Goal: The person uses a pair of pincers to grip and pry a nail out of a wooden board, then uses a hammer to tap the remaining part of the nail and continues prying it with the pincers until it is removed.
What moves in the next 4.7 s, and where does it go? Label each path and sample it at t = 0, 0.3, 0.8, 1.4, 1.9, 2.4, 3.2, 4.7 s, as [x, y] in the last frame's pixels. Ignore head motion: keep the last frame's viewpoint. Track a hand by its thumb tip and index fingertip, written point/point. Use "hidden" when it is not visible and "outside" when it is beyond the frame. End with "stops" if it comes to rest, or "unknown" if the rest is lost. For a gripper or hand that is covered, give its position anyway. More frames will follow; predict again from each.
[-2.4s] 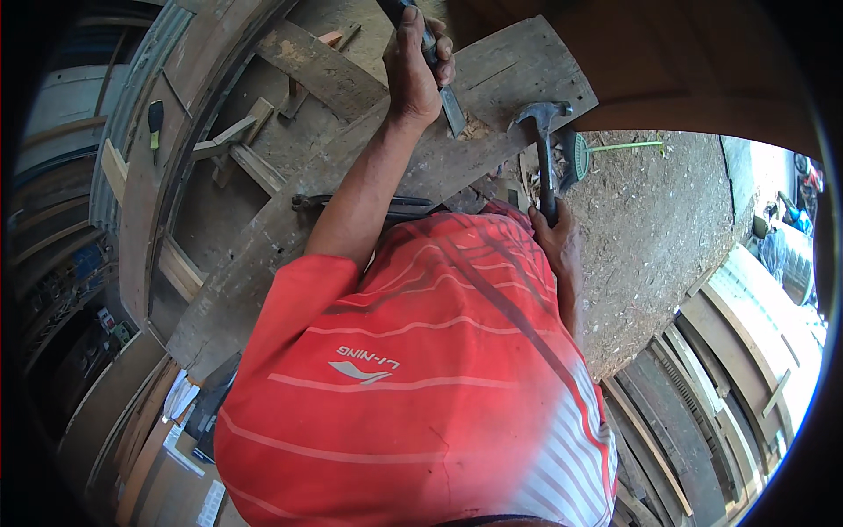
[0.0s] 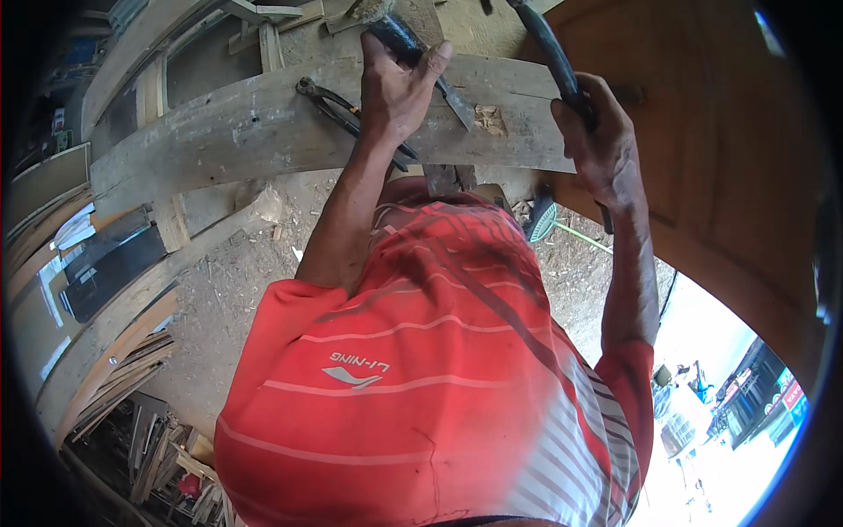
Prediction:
black-handled chisel: [421, 63] [429, 64] [446, 57] [446, 58] [445, 60] [426, 62] [419, 71] [480, 74]
claw hammer: [566, 82] [583, 37] outside outside outside outside [585, 186] [540, 189]
left hand: [442, 49]/[403, 35] [443, 54]/[411, 36] [468, 62]/[433, 34] [466, 57]/[431, 30] [459, 56]/[432, 38] [437, 51]/[416, 37] [418, 26]/[407, 39] [505, 108]/[501, 68]
right hand: [557, 105]/[563, 90] [558, 48]/[559, 15] outside outside outside [512, 18]/outside [575, 201]/[584, 186] [532, 209]/[538, 204]

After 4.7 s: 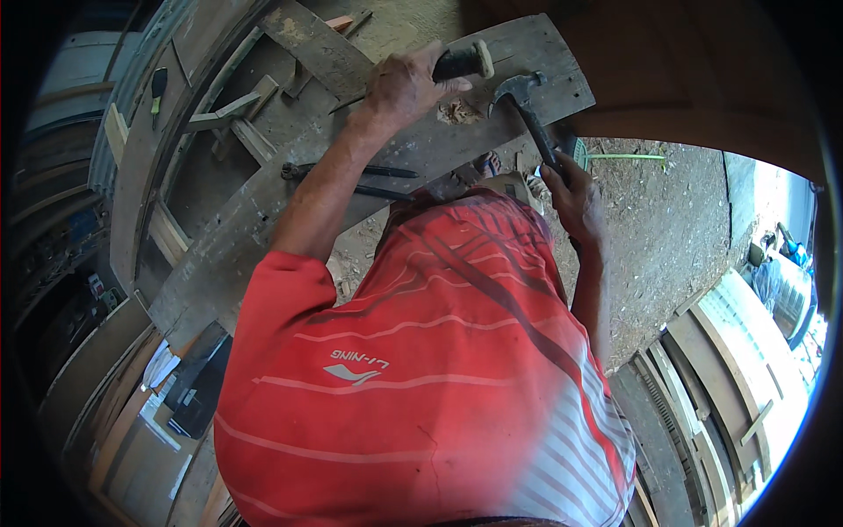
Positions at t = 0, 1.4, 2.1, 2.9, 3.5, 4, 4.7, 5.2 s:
black-handled chisel: [424, 74] [422, 88] [513, 112] [531, 171] [532, 174] [538, 158] [528, 150] [528, 149]
claw hammer: [544, 145] [532, 151] [544, 167] [597, 223] [618, 235] [633, 243] [610, 253] [616, 262]
left hand: [465, 90]/[439, 56] [456, 117]/[437, 74] [548, 151]/[536, 92] [570, 217]/[575, 202] [582, 219]/[590, 200] [590, 209]/[595, 205] [584, 193]/[588, 182] [580, 189]/[587, 179]
right hand: [545, 169]/[550, 159] [526, 163]/[531, 165] [531, 175]/[536, 169] [592, 220]/[584, 222] [614, 232]/[603, 230] [625, 238]/[618, 233] [585, 261]/[591, 254] [588, 273]/[584, 271]

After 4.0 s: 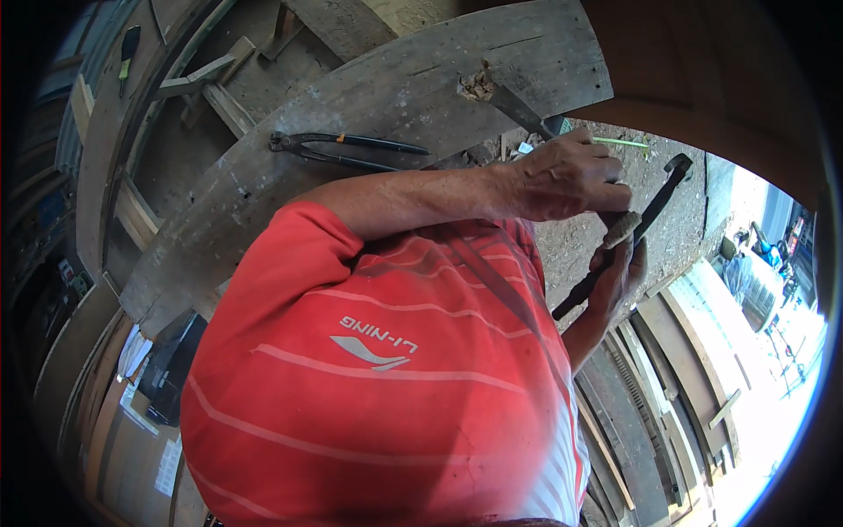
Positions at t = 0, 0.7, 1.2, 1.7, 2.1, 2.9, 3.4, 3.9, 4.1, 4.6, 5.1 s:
black-handled chisel: [560, 148] [552, 139] [550, 137] [541, 143] [537, 147] [428, 152] [424, 149] [424, 143] [422, 142] [469, 119] [444, 110]
claw hammer: [635, 237] [616, 247] [621, 256] [605, 244] [600, 243] [582, 218] [561, 208] [556, 204] [553, 199] [532, 170] [508, 144]
left hand: [608, 206]/[613, 202] [603, 189]/[611, 180] [597, 183]/[608, 176] [583, 196]/[584, 193] [576, 205]/[579, 205] [485, 163]/[500, 144] [467, 162]/[497, 121] [474, 140]/[494, 107] [460, 148]/[484, 111] [446, 148]/[479, 103] [437, 132]/[458, 95]
right hand: [628, 232]/[620, 225] [595, 254]/[596, 245] [595, 265]/[588, 261] [584, 251]/[574, 254] [585, 247]/[572, 250] [567, 231]/[558, 243] [547, 222]/[541, 234] [542, 218]/[539, 225] [540, 214]/[537, 220] [518, 195]/[523, 192] [497, 172]/[504, 167]

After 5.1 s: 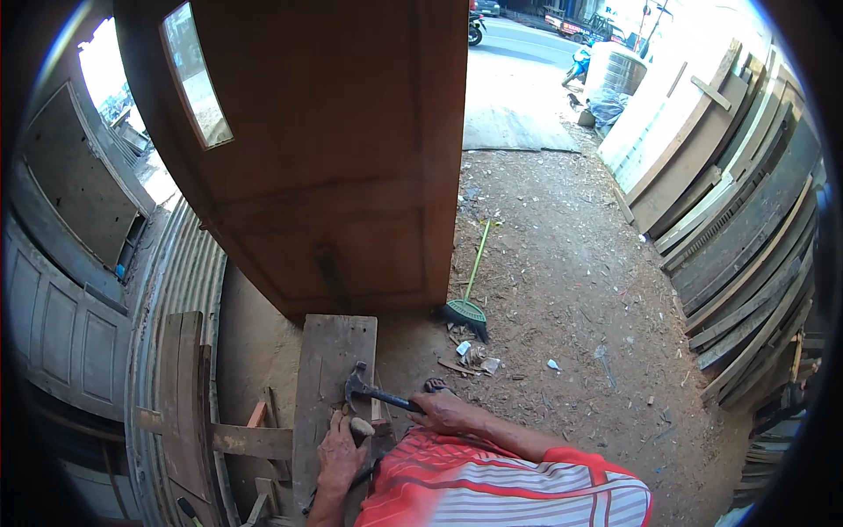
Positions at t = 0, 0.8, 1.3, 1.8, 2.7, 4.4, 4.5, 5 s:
black-handled chisel: [353, 430] [350, 438] [346, 438] [258, 437] [192, 470] stops
claw hammer: [395, 401] [397, 401] [394, 402] [408, 386] [412, 381] [324, 392] [309, 395] [197, 413]
left hand: [366, 440]/[347, 417] [361, 456]/[338, 422] [358, 452]/[341, 423] [287, 437]/[286, 428] [198, 475]/[178, 453] [352, 407]/[350, 409] [354, 406]/[352, 408] [308, 507]/[304, 510]
right hand: [409, 417]/[415, 408] [409, 416]/[416, 408] [407, 413]/[412, 402] [428, 404]/[426, 390] [429, 398]/[429, 381] [332, 400]/[329, 393] [316, 402]/[314, 395] [194, 420]/[190, 410]

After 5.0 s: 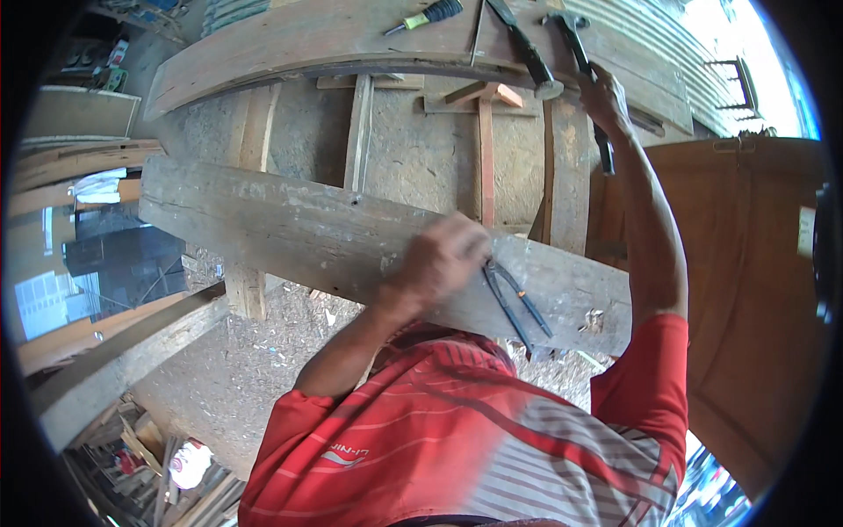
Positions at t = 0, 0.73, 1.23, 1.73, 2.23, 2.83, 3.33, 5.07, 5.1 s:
long black pincers: [511, 298] [501, 299] [561, 400] [577, 385] [597, 368] [598, 353] [617, 352] [616, 339] [616, 339]
left hand: [487, 249]/[482, 240] [432, 203]/[431, 197] [556, 340]/[588, 321] [545, 354]/[577, 339] [574, 328]/[597, 298] [576, 317]/[592, 307] [575, 317]/[580, 309] [586, 313]/[586, 309] [586, 313]/[586, 309]
right hand: [583, 74]/[588, 66] [501, 330]/[516, 302] [551, 416]/[548, 398] [573, 401]/[571, 384] [587, 395]/[597, 371] [596, 389]/[605, 358] [618, 382]/[616, 351] [619, 356]/[619, 336] [619, 357]/[619, 335]

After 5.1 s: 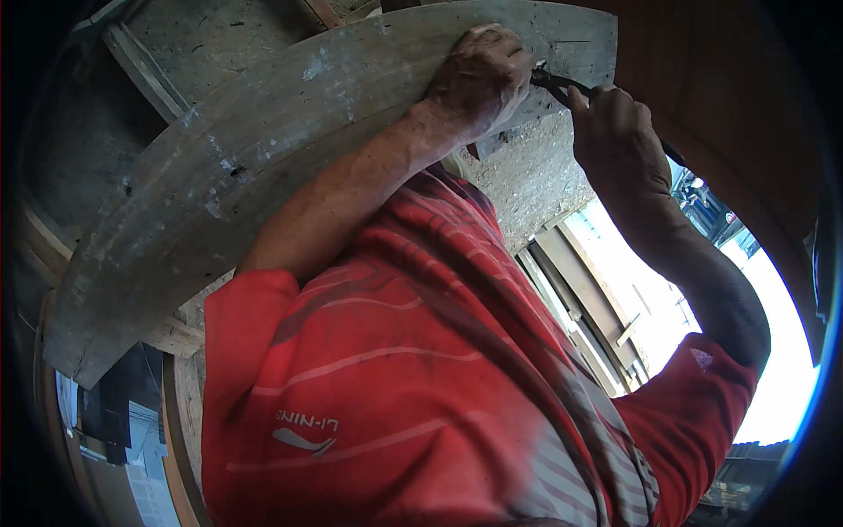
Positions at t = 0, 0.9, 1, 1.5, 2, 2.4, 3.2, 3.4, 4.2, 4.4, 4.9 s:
long black pincers: [586, 99] [581, 118] [582, 130] [613, 96] [591, 93] [591, 87] [602, 84] [603, 86] [594, 85] stops
left hand: [527, 74]/[524, 69] [519, 77]/[528, 63] [530, 83]/[548, 64] [587, 83]/[592, 73] [580, 58]/[574, 53] [581, 75]/[586, 62] [584, 84]/[596, 75] [580, 80]/[597, 73] [573, 83]/[593, 81] [570, 78]/[595, 75] [564, 84]/[584, 78]
right hand: [601, 123]/[589, 93] [604, 156]/[593, 144] [601, 152]/[589, 146] [658, 118]/[640, 90] [638, 124]/[630, 104] [626, 115]/[639, 93] [619, 94]/[657, 80] [620, 96]/[668, 75] [606, 97]/[667, 67] [615, 87]/[645, 65] [662, 91]/[646, 79]

